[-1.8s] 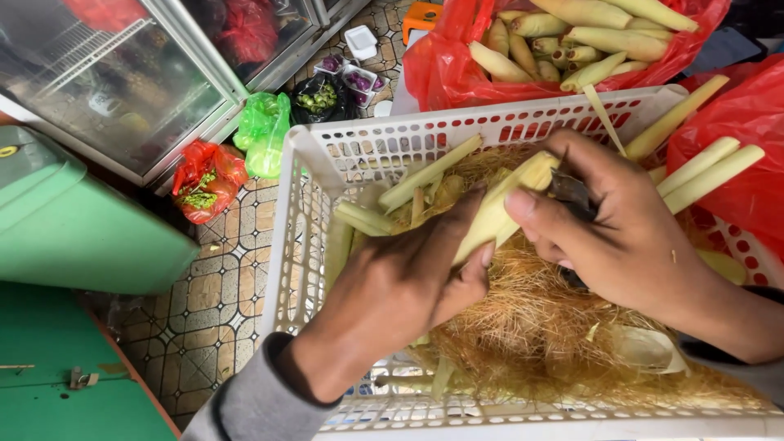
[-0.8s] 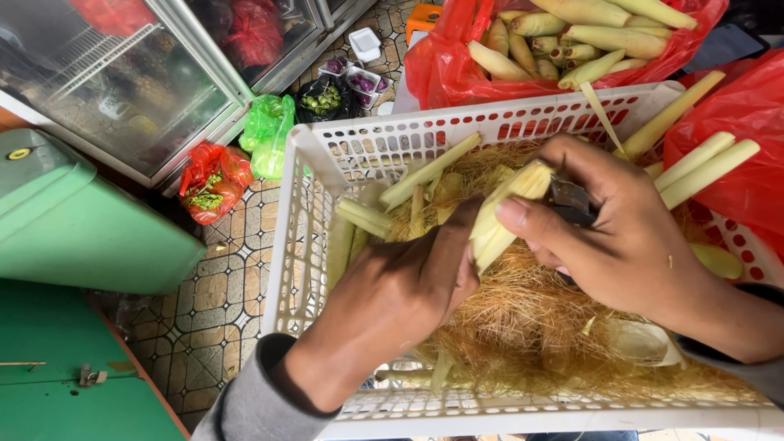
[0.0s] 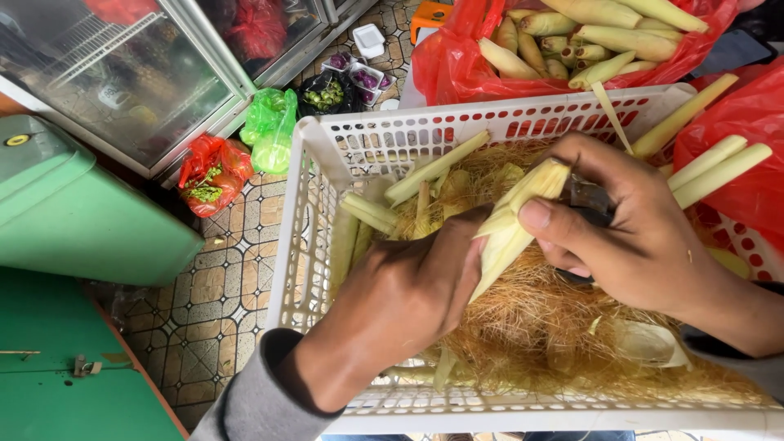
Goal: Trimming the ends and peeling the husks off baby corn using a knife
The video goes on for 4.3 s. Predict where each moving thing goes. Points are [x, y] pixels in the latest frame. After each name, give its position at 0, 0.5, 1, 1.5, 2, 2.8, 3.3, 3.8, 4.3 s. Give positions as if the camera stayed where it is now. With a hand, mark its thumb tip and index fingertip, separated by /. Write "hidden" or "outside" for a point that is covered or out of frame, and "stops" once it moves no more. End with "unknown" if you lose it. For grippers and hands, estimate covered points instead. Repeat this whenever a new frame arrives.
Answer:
baby corn cob: [514, 220] [502, 206] [487, 203] [488, 205] [496, 215] [499, 216] [484, 215] [484, 205] [503, 217]
small black-handled knife: [590, 206] [597, 213] [606, 235] [540, 214] [533, 228] [531, 223] [534, 225] [585, 218] [593, 226]
left hand: [476, 247]/[488, 217] [505, 240]/[489, 204] [504, 240]/[475, 190] [510, 245]/[475, 192] [516, 265]/[461, 221] [492, 237]/[456, 236] [503, 256]/[453, 223] [471, 258]/[457, 190] [509, 263]/[497, 183]
right hand: [526, 219]/[532, 219] [596, 175]/[601, 151] [551, 216]/[553, 193] [546, 225]/[558, 202] [550, 229]/[555, 224] [554, 231]/[554, 222] [553, 227]/[549, 222] [604, 222]/[612, 195] [568, 233]/[589, 196]

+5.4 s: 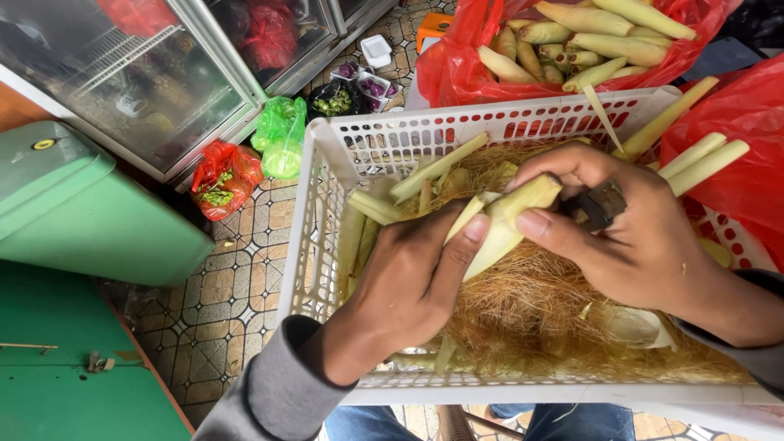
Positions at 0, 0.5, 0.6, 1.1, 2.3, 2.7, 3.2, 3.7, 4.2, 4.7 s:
baby corn cob: [505, 223] [458, 208] [448, 191] [454, 204] [489, 203] [500, 210] [526, 205] [523, 214] [532, 216] [523, 212]
small black-handled knife: [595, 206] [587, 226] [580, 225] [572, 157] [539, 216] [544, 220] [565, 220] [556, 226] [563, 235] [556, 216]
left hand: [475, 224]/[490, 224] [386, 178]/[473, 156] [438, 186]/[464, 161] [388, 183]/[481, 152] [503, 250]/[469, 186] [516, 252]/[486, 184] [519, 243]/[509, 180] [555, 251]/[528, 159] [543, 252]/[525, 182] [562, 257]/[519, 173]
right hand: [523, 227]/[517, 192] [583, 177]/[605, 140] [586, 186]/[594, 138] [572, 149]/[570, 139] [550, 222]/[556, 215] [557, 220]/[565, 212] [573, 234]/[587, 210] [565, 240]/[582, 226] [577, 247]/[587, 221] [576, 221]/[580, 210]

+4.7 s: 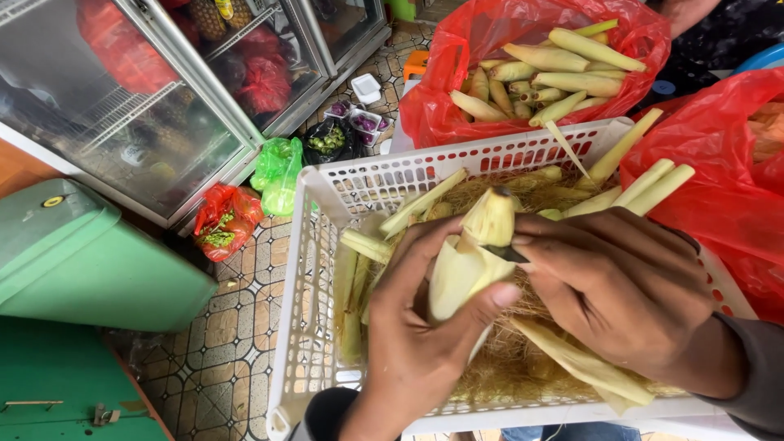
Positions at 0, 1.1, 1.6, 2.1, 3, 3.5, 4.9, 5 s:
baby corn cob: [478, 252] [469, 263] [472, 263] [438, 266] [460, 262] [506, 239] [509, 249] [507, 249]
small black-handled knife: [507, 254] [512, 260] [503, 255] [531, 249] [529, 261] [567, 211] stops
left hand: [511, 291]/[474, 217] [480, 287]/[465, 214] [476, 284]/[468, 217] [452, 292]/[454, 206] [456, 265]/[438, 212] [469, 279]/[473, 222] [490, 300]/[486, 245] [487, 298]/[484, 247]
right hand: [525, 257]/[527, 247] [527, 256]/[523, 250] [520, 256]/[517, 249] [537, 250]/[533, 236] [475, 291]/[470, 211] [514, 197]/[529, 227] [507, 207]/[550, 229] [506, 209]/[544, 236]

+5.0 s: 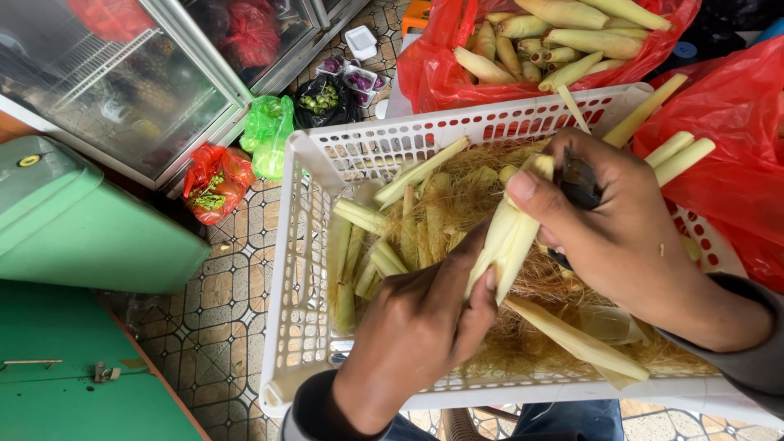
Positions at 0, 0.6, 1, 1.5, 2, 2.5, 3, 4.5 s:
baby corn cob: [512, 228] [495, 235] [495, 246] [484, 241] [472, 225] [475, 216] [473, 229] [473, 236]
small black-handled knife: [578, 191] [571, 202] [561, 213] [543, 230] [526, 219] [541, 212] [548, 213] [537, 213]
curled bunch of corn husks: hidden hidden hidden hidden hidden hidden [388, 220] [385, 260]
left hand: [488, 280]/[487, 226] [486, 269]/[466, 239] [459, 263]/[455, 245] [430, 251]/[425, 238] [437, 253]/[429, 241] [465, 261]/[436, 223] [382, 219]/[389, 236] [486, 278]/[467, 239]
right hand: [513, 184]/[552, 215] [511, 211]/[527, 224] [506, 222]/[517, 230] [495, 243]/[483, 209] [482, 240]/[454, 170] [502, 217]/[469, 168] [502, 228]/[473, 175] [495, 219]/[452, 163]

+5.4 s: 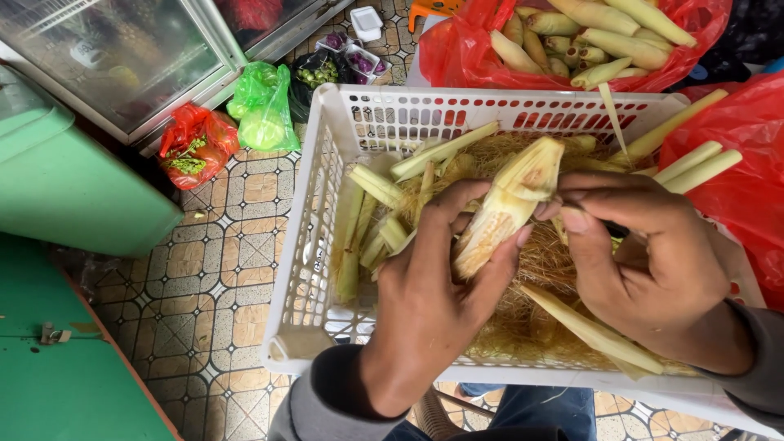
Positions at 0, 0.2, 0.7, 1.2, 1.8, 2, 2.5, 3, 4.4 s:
baby corn cob: [507, 206] [510, 204] [507, 202] [508, 207] [517, 211] [523, 208] [517, 215] stops
small black-handled knife: [608, 228] [610, 226] [547, 203] [541, 206] [553, 216] [548, 216] [544, 222] [543, 222] [540, 232]
left hand: [514, 240]/[477, 190] [514, 240]/[479, 189] [505, 242]/[484, 194] [511, 247]/[488, 207] [515, 243]/[514, 222] [507, 238]/[527, 238] [543, 259]/[518, 191] [540, 262]/[510, 192] [535, 259]/[502, 195]
right hand: [570, 213]/[587, 199] [569, 212]/[583, 192] [560, 219]/[576, 192] [554, 217]/[565, 205] [562, 215]/[571, 203] [556, 226]/[568, 206] [551, 254]/[565, 217] [550, 239]/[569, 217] [551, 253]/[565, 231]

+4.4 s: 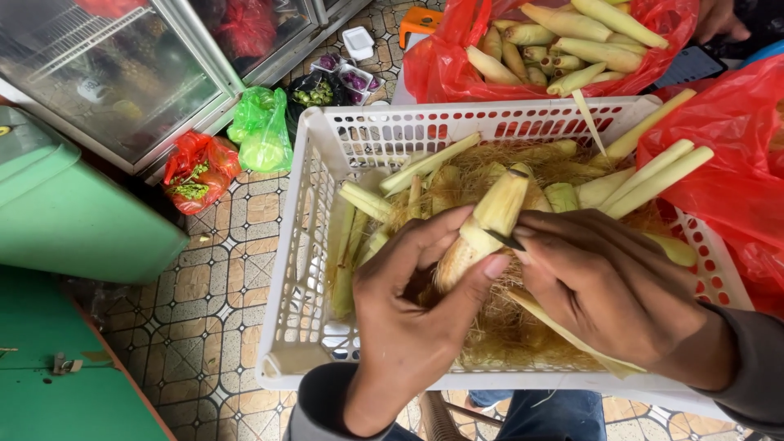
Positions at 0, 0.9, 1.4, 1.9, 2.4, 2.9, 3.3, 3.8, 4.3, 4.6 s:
baby corn cob: [485, 228] [497, 224] [478, 217] [486, 222] [491, 223] [494, 227] [496, 231] [499, 233] [496, 230] [494, 241]
small black-handled knife: [507, 240] [517, 238] [536, 223] [534, 229] [522, 230] [526, 234] [532, 231] [542, 237] [535, 234] [535, 242]
left hand: [503, 267]/[469, 208] [492, 260]/[490, 207] [460, 245]/[497, 218] [463, 244]/[502, 262] [472, 249]/[508, 259] [488, 266]/[510, 238] [488, 270]/[503, 231] [482, 265]/[511, 236] [502, 276]/[506, 237] [520, 287]/[496, 262]
right hand: [519, 260]/[530, 239] [526, 261]/[541, 230] [553, 224]/[544, 219] [548, 226]/[542, 218] [548, 230]/[538, 223] [546, 240]/[543, 227] [553, 229]/[551, 218] [554, 226]/[558, 222] [555, 242]/[552, 221] [545, 246]/[546, 228]

